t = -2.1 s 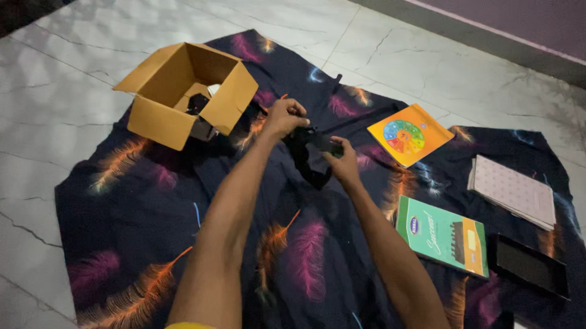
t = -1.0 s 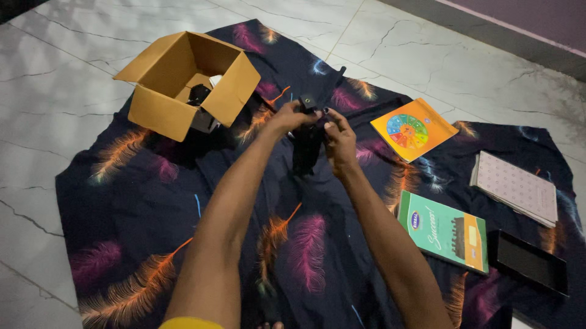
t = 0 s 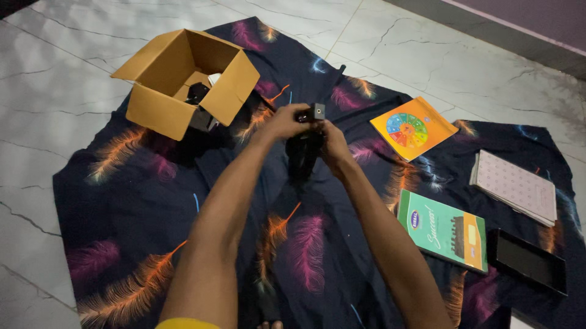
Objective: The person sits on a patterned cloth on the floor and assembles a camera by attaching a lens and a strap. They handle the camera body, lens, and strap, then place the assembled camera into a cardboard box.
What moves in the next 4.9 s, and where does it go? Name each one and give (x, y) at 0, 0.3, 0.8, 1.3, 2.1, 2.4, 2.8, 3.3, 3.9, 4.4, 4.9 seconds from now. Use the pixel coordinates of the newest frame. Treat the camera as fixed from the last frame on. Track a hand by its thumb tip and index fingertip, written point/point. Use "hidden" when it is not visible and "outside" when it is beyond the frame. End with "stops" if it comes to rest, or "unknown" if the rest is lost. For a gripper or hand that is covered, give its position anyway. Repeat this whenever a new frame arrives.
black clamp mount with strap: (308, 133) (305, 130) (305, 130) (310, 138) (314, 131) (314, 138) (314, 137) (309, 123) (311, 118) (316, 117) (311, 119)
left hand: (315, 126)/(313, 111) (306, 127)/(311, 96) (300, 108)/(297, 103) (314, 130)/(321, 99) (306, 135)/(314, 113) (309, 141)/(314, 127) (309, 135)/(311, 130) (304, 115)/(303, 109) (308, 118)/(302, 103) (315, 128)/(306, 109) (317, 133)/(315, 118)
right hand: (319, 121)/(308, 123) (316, 130)/(311, 113) (320, 130)/(316, 117) (323, 127)/(318, 123) (325, 126)/(324, 124) (328, 128)/(325, 133) (330, 126)/(324, 132) (315, 130)/(313, 127) (323, 130)/(325, 118) (336, 119)/(339, 110) (336, 115)/(337, 105)

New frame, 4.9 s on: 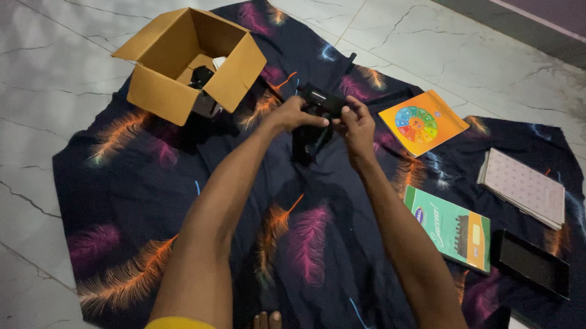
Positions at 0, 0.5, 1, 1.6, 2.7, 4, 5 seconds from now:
black clamp mount with strap: (319, 111) (320, 107) (320, 107) (318, 110) (313, 111) (318, 100) (340, 90)
left hand: (325, 126)/(323, 110) (324, 116)/(323, 105) (324, 119)/(323, 105) (325, 115)/(321, 107) (329, 118)/(312, 106) (332, 111)/(321, 90) (342, 102)/(329, 75)
right hand: (346, 108)/(347, 98) (349, 112)/(339, 114) (339, 115)/(337, 116) (338, 121)/(337, 112) (334, 120)/(333, 110) (338, 110)/(333, 110) (345, 72)/(345, 66)

